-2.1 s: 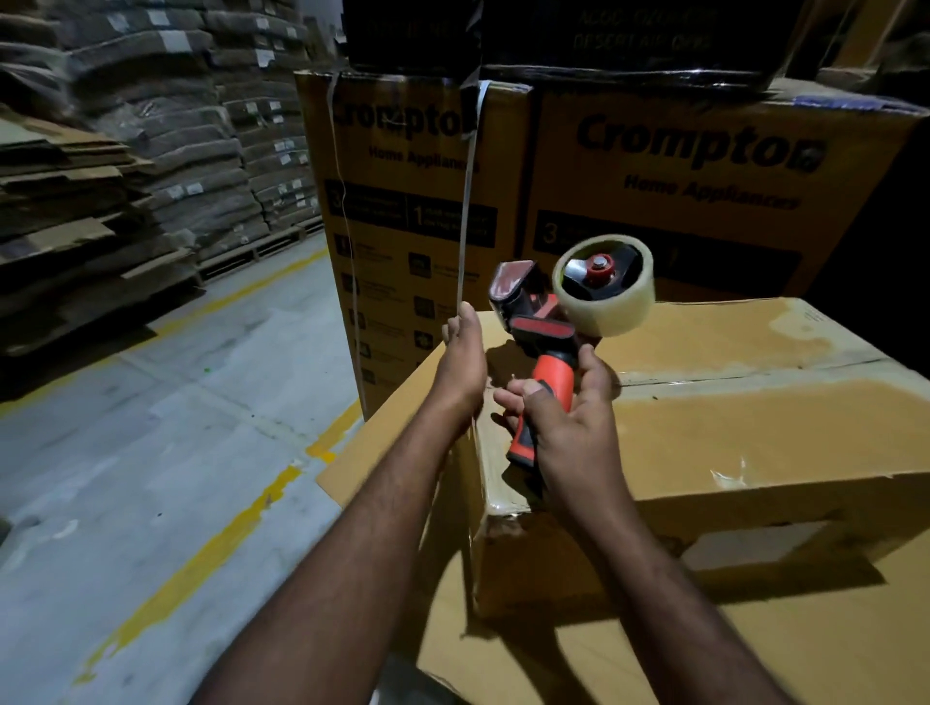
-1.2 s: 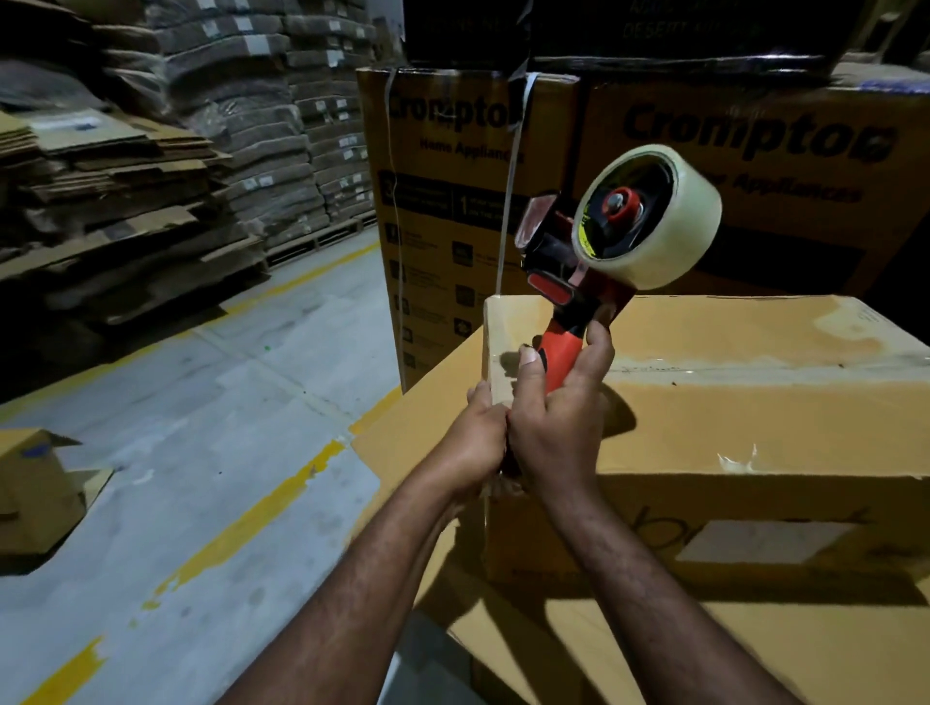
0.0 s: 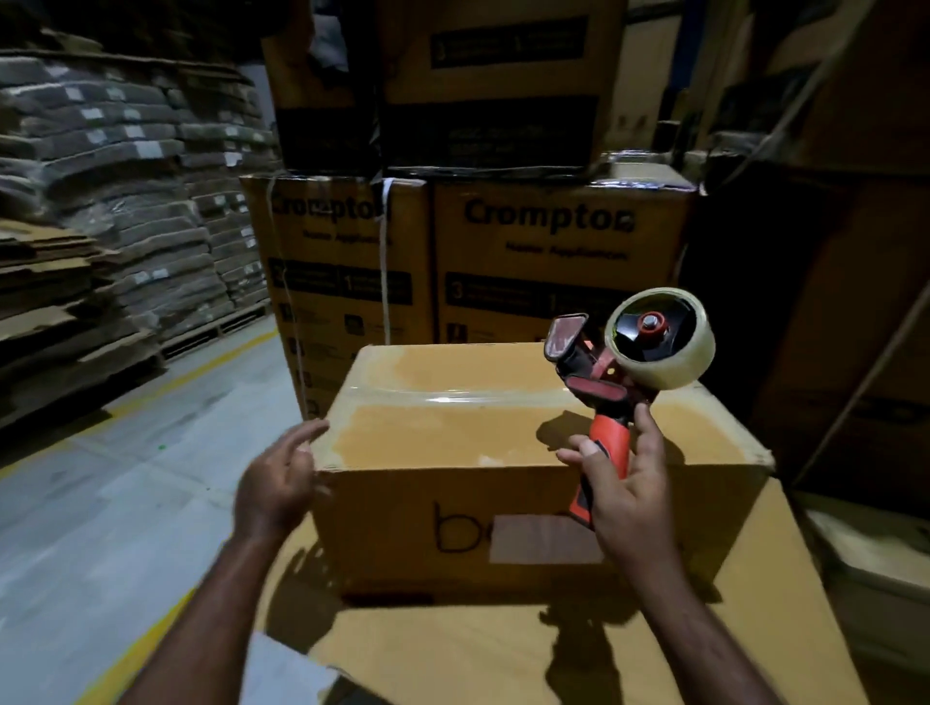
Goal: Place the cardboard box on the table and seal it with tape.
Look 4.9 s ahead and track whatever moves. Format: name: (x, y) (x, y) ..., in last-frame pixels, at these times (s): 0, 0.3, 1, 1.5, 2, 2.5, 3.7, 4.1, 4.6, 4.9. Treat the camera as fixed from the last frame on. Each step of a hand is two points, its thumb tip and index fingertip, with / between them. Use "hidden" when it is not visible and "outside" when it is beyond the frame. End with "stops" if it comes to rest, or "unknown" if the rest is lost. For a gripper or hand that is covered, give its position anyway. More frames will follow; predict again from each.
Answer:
red and black tape dispenser: (618, 385) (643, 396) (693, 378) (756, 355) (741, 334) (739, 352) (761, 379) (786, 409) (805, 426) (807, 432)
left hand: (305, 449)/(334, 427) (414, 391)/(420, 384) (653, 356)/(659, 372) (709, 330)/(704, 337) (690, 326)/(689, 332) (678, 344)/(675, 345) (693, 364)/(672, 375) (676, 363)/(664, 372) (741, 400)/(713, 412) (741, 415)/(694, 421)
right hand: (586, 444)/(638, 400) (606, 467)/(660, 416) (648, 459)/(720, 408) (736, 433)/(795, 367) (739, 393)/(782, 336) (738, 404)/(778, 351) (778, 428)/(801, 372) (797, 469)/(831, 406) (821, 492)/(857, 421) (821, 493)/(859, 425)

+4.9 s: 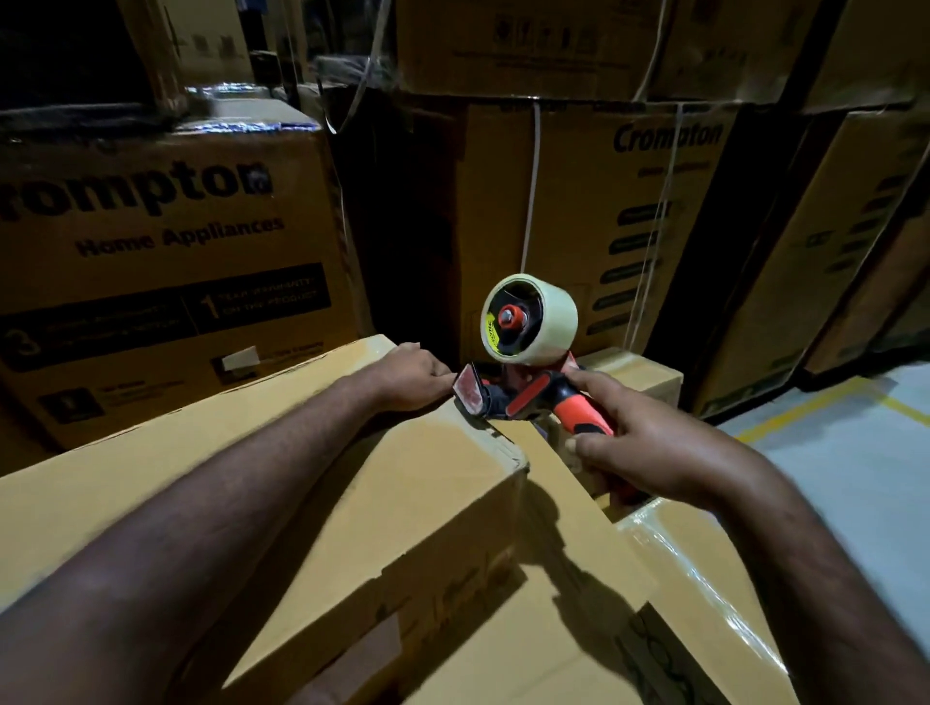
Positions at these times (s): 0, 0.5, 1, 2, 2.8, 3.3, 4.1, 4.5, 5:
red and black tape dispenser: (530, 381) (585, 437) (532, 420) (524, 479) (501, 472) (503, 488) (462, 482) (432, 481) (429, 479)
left hand: (465, 369)/(430, 398) (482, 373)/(472, 385) (462, 463)/(459, 410) (424, 458)/(456, 433) (452, 416)/(441, 405) (456, 458)/(434, 412) (416, 509)/(369, 438) (406, 601)/(360, 468) (318, 457)/(331, 411)
right hand: (565, 438)/(561, 355) (630, 525)/(621, 416) (568, 496)/(566, 396) (547, 577)/(572, 478) (507, 567)/(535, 479) (504, 580)/(521, 490) (462, 503)/(456, 488) (429, 491)/(446, 497) (328, 540)/(368, 458)

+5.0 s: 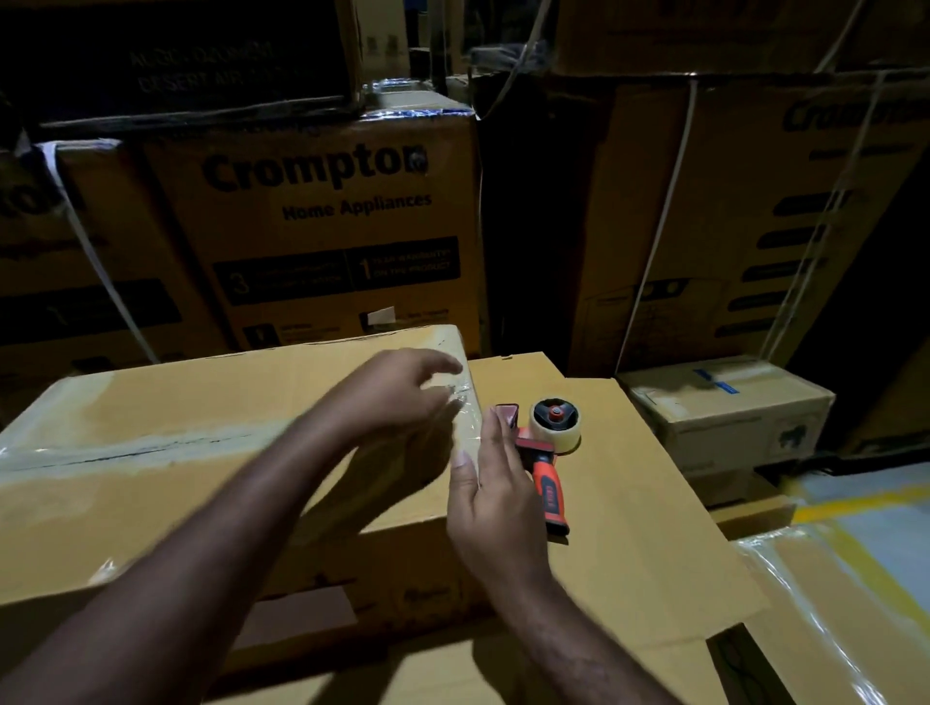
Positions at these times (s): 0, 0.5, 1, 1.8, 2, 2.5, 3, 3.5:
left hand: (450, 390)/(463, 355) (468, 348)/(454, 332) (473, 331)/(463, 336) (475, 327)/(478, 326) (468, 324)/(473, 324) (431, 418)/(420, 381) (55, 468)/(8, 450) (20, 454)/outside
right hand: (456, 452)/(491, 396) (470, 452)/(486, 399) (468, 373)/(464, 378) (493, 447)/(493, 494) (495, 446)/(499, 500) (495, 451)/(490, 449) (492, 456)/(487, 465) (262, 440)/(335, 406)

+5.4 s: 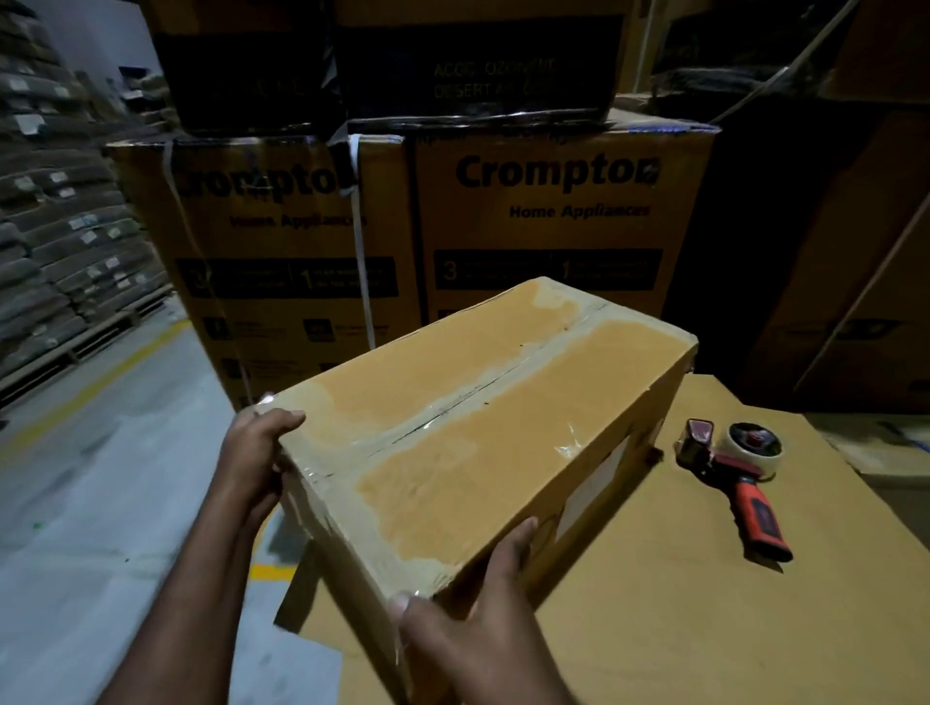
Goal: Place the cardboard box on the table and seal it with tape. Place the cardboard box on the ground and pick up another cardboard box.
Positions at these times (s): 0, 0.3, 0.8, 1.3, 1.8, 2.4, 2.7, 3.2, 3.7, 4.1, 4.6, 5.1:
long brown cardboard box with white label: (480, 443) (679, 481) outside outside outside outside outside outside stops

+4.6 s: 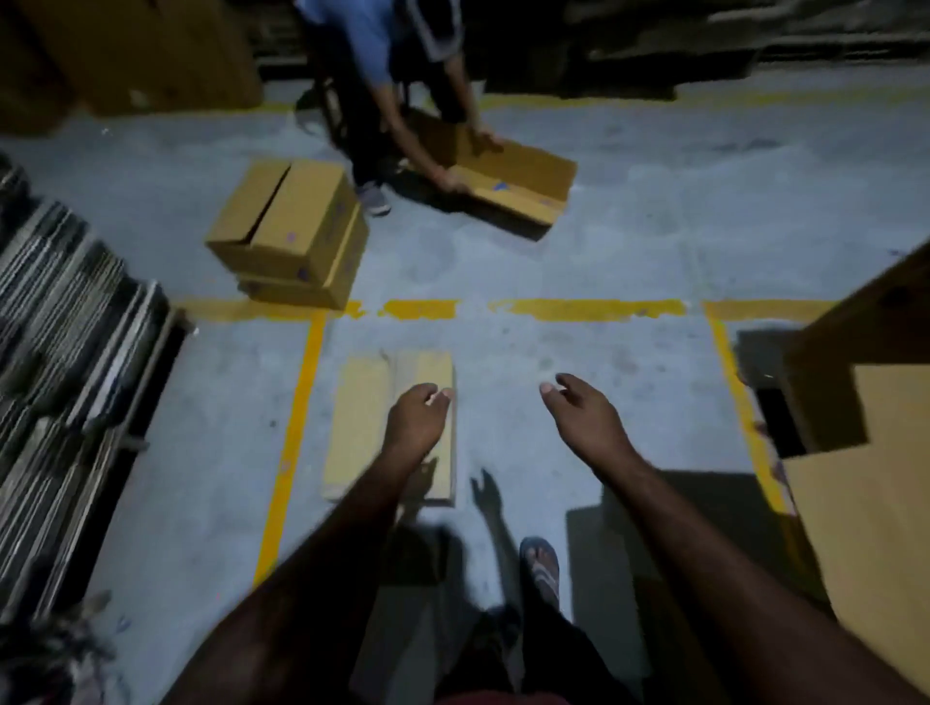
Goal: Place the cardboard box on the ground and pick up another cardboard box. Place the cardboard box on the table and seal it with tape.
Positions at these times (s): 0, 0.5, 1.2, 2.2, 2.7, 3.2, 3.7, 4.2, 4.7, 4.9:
squarish cardboard box with torn top seam: (389, 427) (389, 427) (400, 427) (426, 236) (887, 252) outside outside outside stops
left hand: (447, 395)/(440, 409) (344, 445)/(324, 446) (352, 417)/(343, 432) (353, 145)/(284, 133) outside/(796, 39) outside outside unknown
right hand: (545, 385)/(556, 377) (438, 428)/(454, 422) (436, 400)/(451, 385) (498, 127)/(513, 105) outside unknown

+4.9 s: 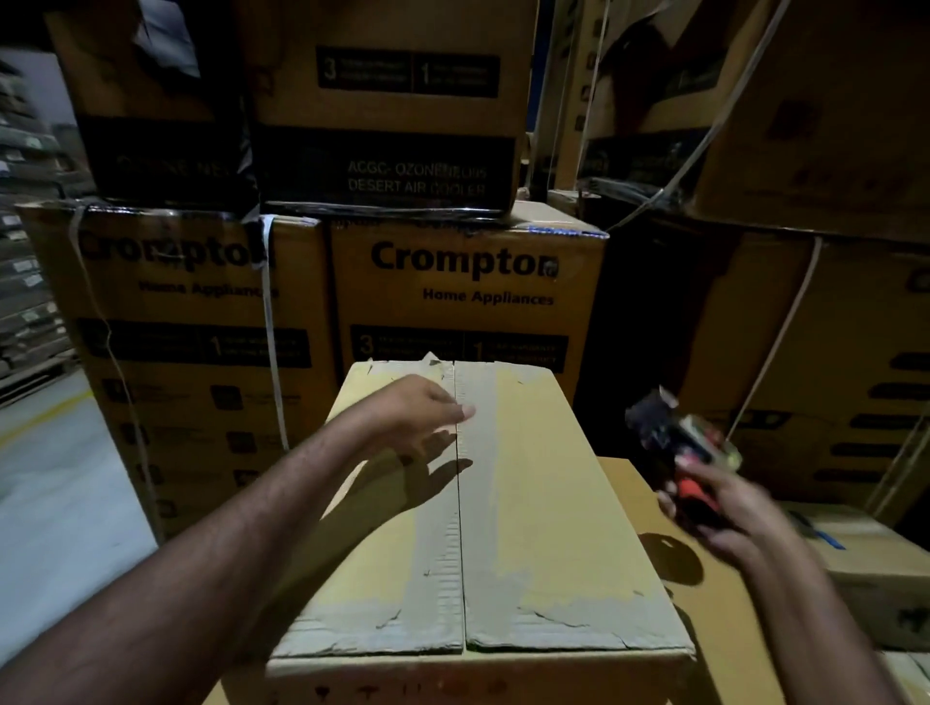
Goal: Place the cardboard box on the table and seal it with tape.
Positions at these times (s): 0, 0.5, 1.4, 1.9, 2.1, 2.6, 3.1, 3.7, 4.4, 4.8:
red and black tape dispenser: (686, 454) (512, 351) (483, 313) (489, 320) (478, 324) (462, 344) (455, 346) (455, 347) (457, 369) (452, 383)
left hand: (473, 405)/(461, 420) (437, 289)/(473, 341) (431, 326)/(435, 332) (452, 340)/(457, 340) (448, 338)/(451, 338) (438, 348)/(448, 348) (444, 368)/(441, 372) (443, 368)/(437, 371) (456, 379)/(460, 379) (448, 379)/(459, 376)
right hand: (673, 466)/(675, 467) (489, 434)/(529, 363) (474, 386)/(505, 323) (478, 377)/(502, 330) (467, 381)/(488, 333) (453, 392)/(470, 344) (444, 392)/(460, 345) (450, 397)/(457, 357) (452, 430)/(454, 382) (450, 444)/(447, 393)

